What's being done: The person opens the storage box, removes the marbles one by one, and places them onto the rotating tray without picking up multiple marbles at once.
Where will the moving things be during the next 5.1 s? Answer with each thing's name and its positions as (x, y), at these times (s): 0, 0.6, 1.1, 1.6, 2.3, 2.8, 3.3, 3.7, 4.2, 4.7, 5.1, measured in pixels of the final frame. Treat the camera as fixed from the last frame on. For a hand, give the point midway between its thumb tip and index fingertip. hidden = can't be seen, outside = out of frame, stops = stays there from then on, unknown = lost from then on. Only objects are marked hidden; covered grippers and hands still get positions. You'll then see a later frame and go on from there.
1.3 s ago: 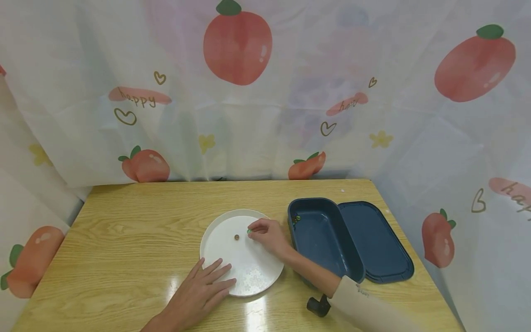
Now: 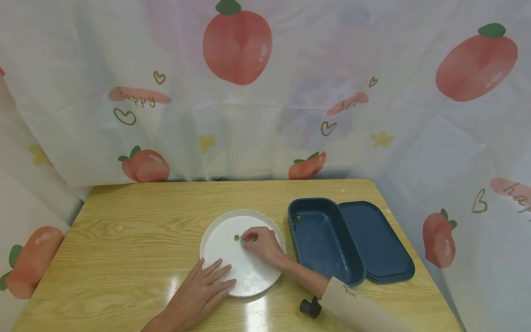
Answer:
right hand: (252, 241) (252, 241) (254, 234) (273, 217) (306, 206) (312, 205) (308, 211) (308, 214) (308, 215) (310, 213) (307, 209)

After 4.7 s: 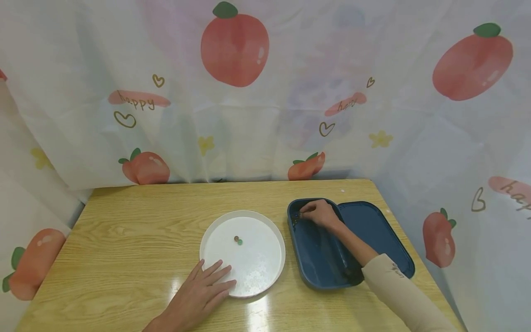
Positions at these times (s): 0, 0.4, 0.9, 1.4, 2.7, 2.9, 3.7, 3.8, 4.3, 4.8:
yellow-green glass marble: (301, 216) (297, 210) (277, 210) (254, 217) (242, 236) stops
right hand: (310, 214) (306, 210) (286, 210) (264, 216) (252, 234) (252, 234) (251, 234) (251, 234) (253, 223) (271, 212)

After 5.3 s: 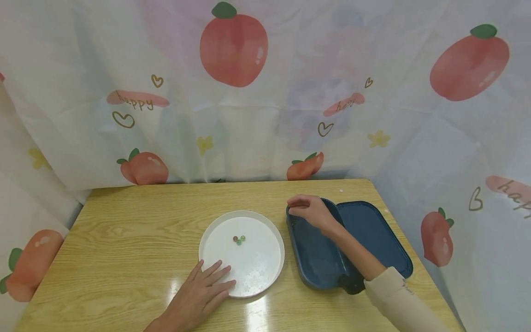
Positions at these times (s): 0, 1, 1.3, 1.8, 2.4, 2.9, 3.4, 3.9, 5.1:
blue glass marble: hidden hidden hidden (295, 217) (297, 215) (297, 209) (279, 207) (255, 212) (239, 232)
right hand: (298, 207) (308, 214) (306, 214) (305, 215) (307, 213) (305, 207) (289, 207) (265, 212) (249, 232)

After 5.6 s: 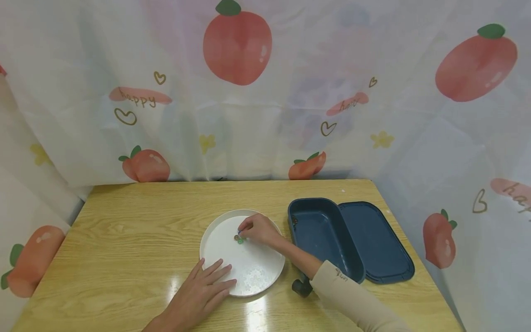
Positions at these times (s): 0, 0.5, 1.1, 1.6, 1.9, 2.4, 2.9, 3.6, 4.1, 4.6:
right hand: (249, 233) (248, 234) (253, 223) (272, 207) (295, 202) (308, 210) (307, 218) (306, 219) (307, 220) (309, 215)

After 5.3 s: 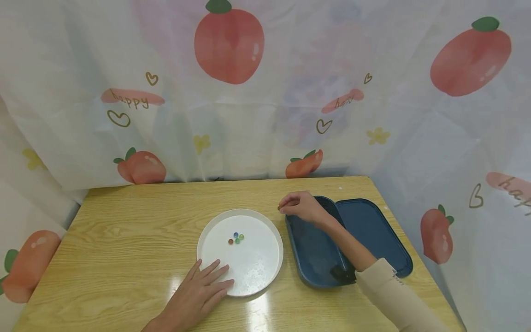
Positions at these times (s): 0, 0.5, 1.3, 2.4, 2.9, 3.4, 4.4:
red glass marble: (280, 208) (254, 216) (241, 230) stops
right hand: (289, 208) (264, 216) (252, 230) (251, 233) (255, 224) (278, 209) (302, 211)

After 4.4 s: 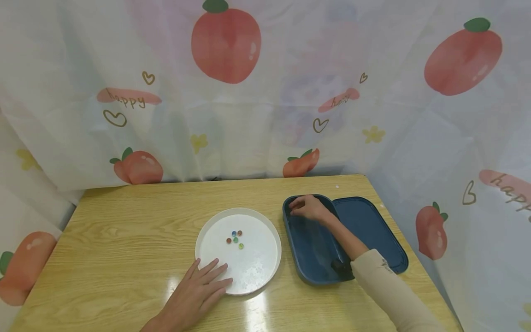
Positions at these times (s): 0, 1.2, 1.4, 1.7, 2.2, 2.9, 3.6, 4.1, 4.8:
dark multicolored glass marble: hidden (290, 213) (291, 213) (295, 210) (284, 204) (253, 218) (245, 238) stops
right hand: (300, 209) (299, 213) (300, 212) (303, 208) (293, 204) (262, 217) (255, 238) stops

